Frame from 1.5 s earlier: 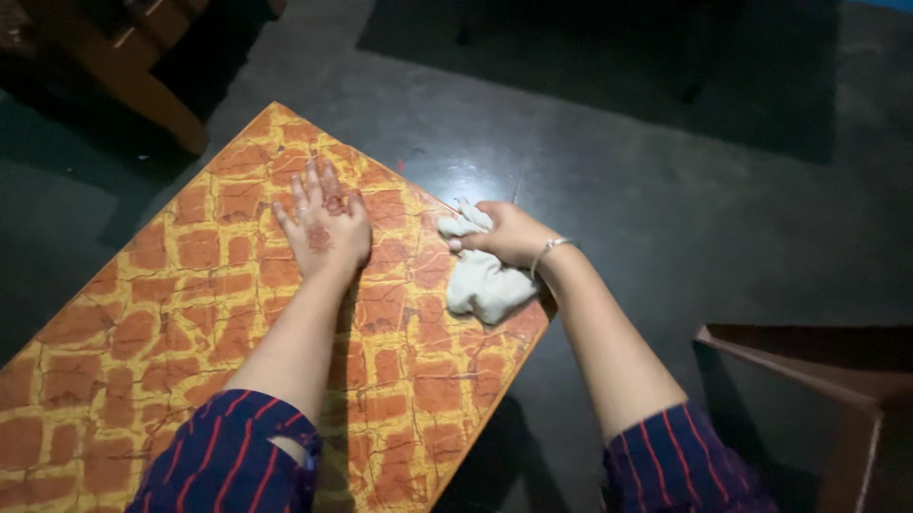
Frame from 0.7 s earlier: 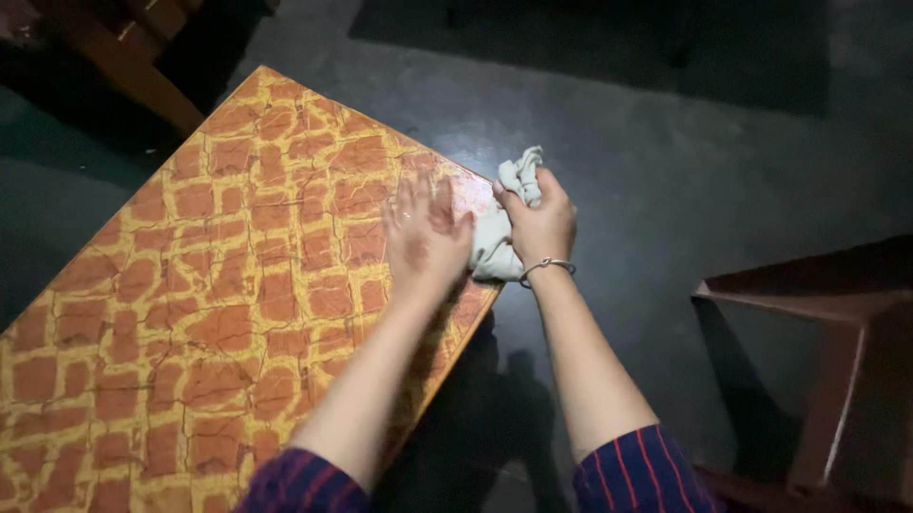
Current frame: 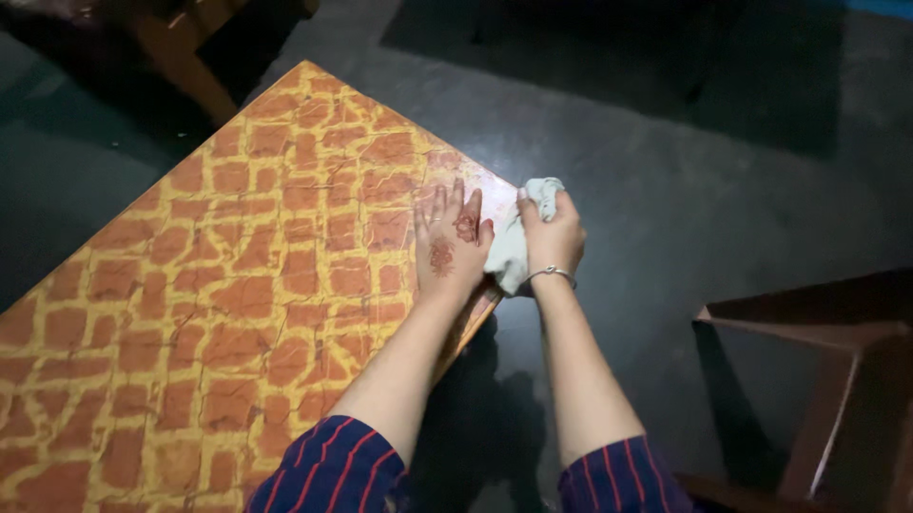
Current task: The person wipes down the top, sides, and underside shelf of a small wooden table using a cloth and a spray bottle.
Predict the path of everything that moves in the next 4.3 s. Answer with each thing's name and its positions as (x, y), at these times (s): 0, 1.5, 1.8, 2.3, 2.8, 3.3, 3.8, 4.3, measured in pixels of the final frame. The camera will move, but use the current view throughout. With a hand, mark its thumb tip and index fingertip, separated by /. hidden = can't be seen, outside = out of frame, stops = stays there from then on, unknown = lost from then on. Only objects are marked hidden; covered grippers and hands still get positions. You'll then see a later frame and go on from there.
white cleaning cloth: (516, 235) (475, 267) (380, 339) (291, 400) (182, 314) (127, 214) (11, 292) (68, 232)
left hand: (489, 223)/(476, 189) (316, 399)/(318, 309) (175, 432)/(168, 343) (71, 403)/(23, 372) (38, 388)/outside (40, 349)/outside outside outside
right hand: (522, 194)/(547, 191) (485, 233)/(506, 226) (376, 294)/(400, 284) (256, 362)/(257, 323) (117, 340)/(134, 285) (75, 221)/(93, 188) (5, 335)/(10, 304) (50, 246)/(49, 220)

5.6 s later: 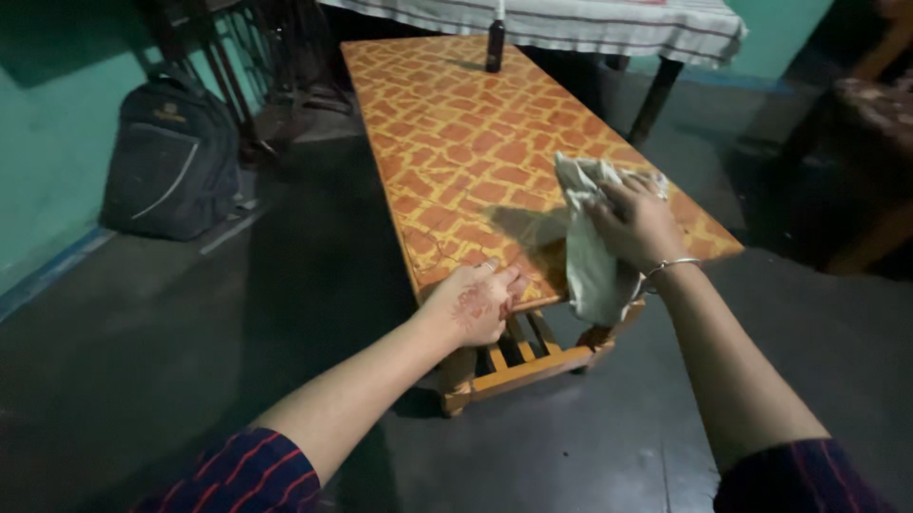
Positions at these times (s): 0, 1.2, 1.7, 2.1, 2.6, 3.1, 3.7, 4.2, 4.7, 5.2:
white cleaning cloth: (599, 232) (602, 221) (473, 268) (661, 250) (582, 271) (675, 227) (598, 258) (459, 247) (464, 234) (531, 241)
left hand: (502, 313)/(521, 268) (435, 253)/(400, 232) (442, 254)/(401, 227) (446, 275)/(415, 236) (485, 270)/(452, 229) (585, 302)/(570, 247) (527, 278)/(522, 256) (396, 257)/(395, 226) (409, 260)/(397, 221) (421, 267)/(419, 240)
right hand: (594, 210)/(597, 182) (567, 217)/(584, 190) (453, 287)/(443, 249) (641, 243)/(649, 220) (574, 291)/(577, 267) (667, 243)/(675, 232) (606, 233)/(609, 221) (418, 276)/(408, 257) (438, 260)/(429, 238) (514, 258)/(512, 235)

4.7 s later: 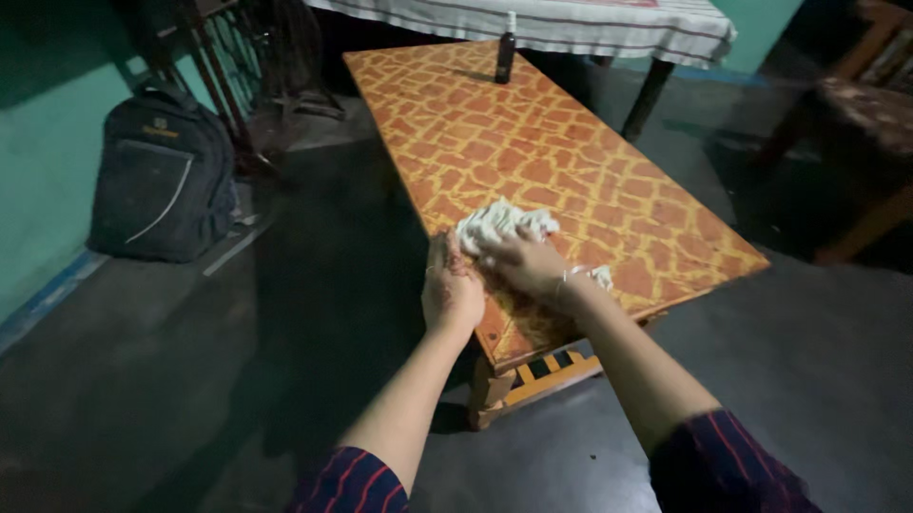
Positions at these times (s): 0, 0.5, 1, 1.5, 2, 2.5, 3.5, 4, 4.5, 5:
white cleaning cloth: (514, 238) (582, 244) (664, 227) (567, 234) (677, 201) (622, 205) (649, 207) (501, 242) (592, 207) (516, 171)
left hand: (463, 265)/(450, 226) (474, 271)/(468, 245) (453, 261)/(436, 240) (459, 258)/(446, 236) (462, 258)/(452, 237) (457, 254)/(450, 234) (449, 262)/(443, 242) (480, 272)/(448, 236) (429, 274)/(424, 256) (411, 284)/(404, 250)
right hand: (489, 265)/(477, 243) (568, 261)/(560, 238) (636, 223)/(636, 203) (541, 262)/(519, 235) (661, 212)/(644, 191) (594, 221)/(580, 203) (631, 206)/(625, 190) (491, 281)/(469, 258) (590, 210)/(577, 190) (495, 186)/(495, 174)

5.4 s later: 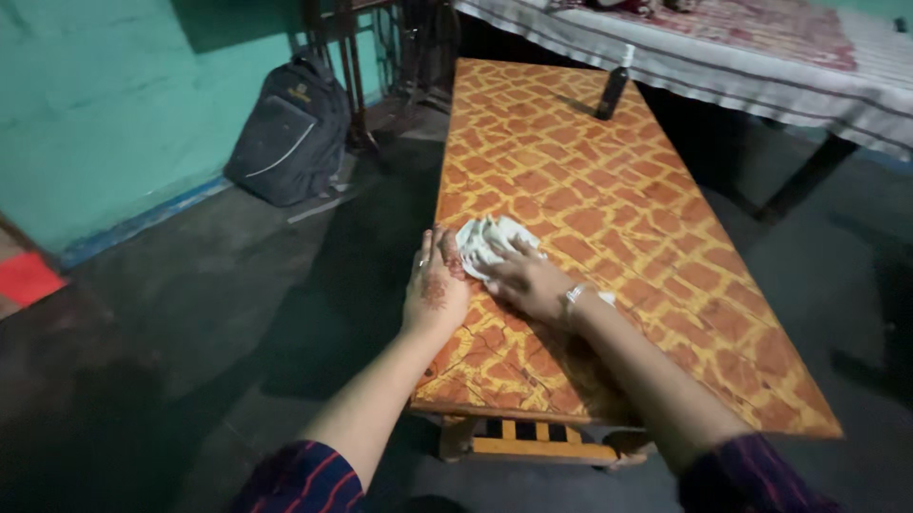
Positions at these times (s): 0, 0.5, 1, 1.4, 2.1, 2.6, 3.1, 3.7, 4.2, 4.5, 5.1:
white cleaning cloth: (502, 252) (700, 297) (737, 303) (709, 297) (662, 229) (715, 241) (693, 276) (710, 309) (616, 261) (764, 310) (757, 319)
left hand: (459, 263)/(449, 232) (478, 275)/(463, 247) (470, 278)/(436, 265) (441, 276)/(414, 252) (506, 240)/(482, 211) (581, 232)/(561, 203) (570, 226)/(562, 204) (566, 261)/(542, 258) (467, 207)/(441, 199) (572, 256)/(558, 203) (610, 287)/(621, 256)
right hand: (490, 290)/(474, 267) (685, 311)/(679, 293) (708, 295)/(716, 275) (686, 280)/(691, 262) (651, 242)/(648, 230) (693, 259)/(700, 245) (678, 296)/(685, 277) (697, 342)/(699, 304) (603, 286)/(599, 254) (723, 332)/(768, 290) (720, 313)/(774, 281)

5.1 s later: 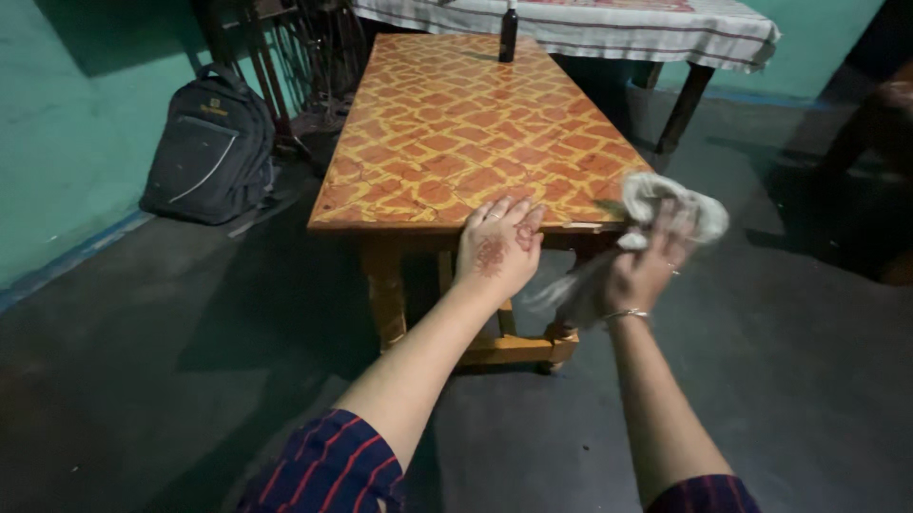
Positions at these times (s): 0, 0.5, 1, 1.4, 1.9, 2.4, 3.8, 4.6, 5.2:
white cleaning cloth: (659, 231) (661, 267) (628, 274) (644, 273) (639, 285) (599, 314) (604, 308) (471, 328) (415, 304)
left hand: (537, 234)/(539, 205) (563, 228)/(563, 208) (561, 231)/(563, 214) (554, 235)/(557, 213) (554, 240)/(569, 202) (443, 275)/(458, 255) (421, 262)/(379, 240) (420, 285)/(397, 299) (387, 295)/(385, 288)
right hand: (631, 235)/(664, 196) (634, 284)/(678, 255) (624, 271)/(656, 250) (612, 275)/(632, 260) (610, 281)/(639, 261) (599, 296)/(636, 291) (609, 288)/(637, 280) (502, 296)/(492, 277) (459, 281)/(452, 279)

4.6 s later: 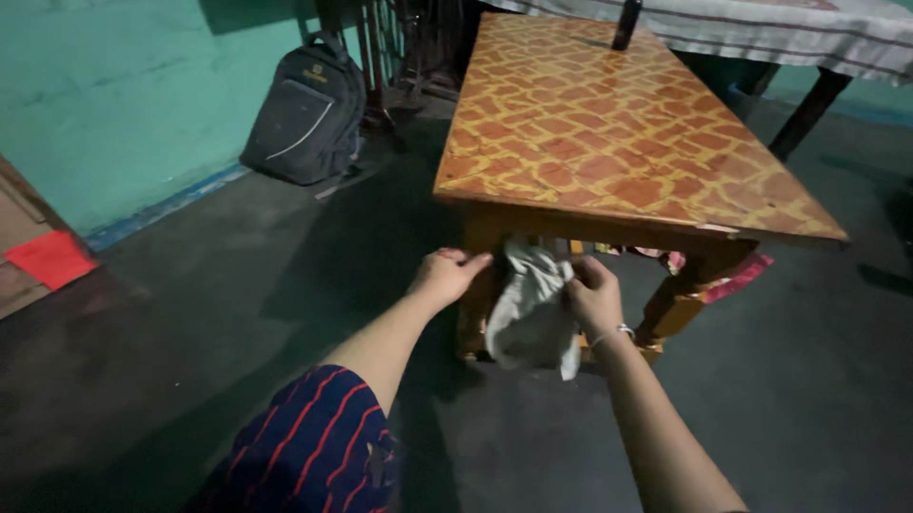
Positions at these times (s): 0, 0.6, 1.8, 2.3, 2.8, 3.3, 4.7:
white cleaning cloth: (532, 309) (481, 278) (440, 254) (492, 259) (480, 250) (495, 246) (472, 331)
left hand: (487, 260)/(460, 272) (455, 266)/(452, 260) (419, 252)/(416, 235) (472, 255)/(454, 246) (463, 249)/(433, 222) (470, 248)/(462, 250) (465, 246)/(449, 256)
right hand: (568, 282)/(560, 261) (528, 261)/(521, 258) (447, 288)/(472, 266) (499, 266)/(513, 265) (499, 269)/(521, 258) (517, 259)/(507, 246) (485, 310)/(477, 305)

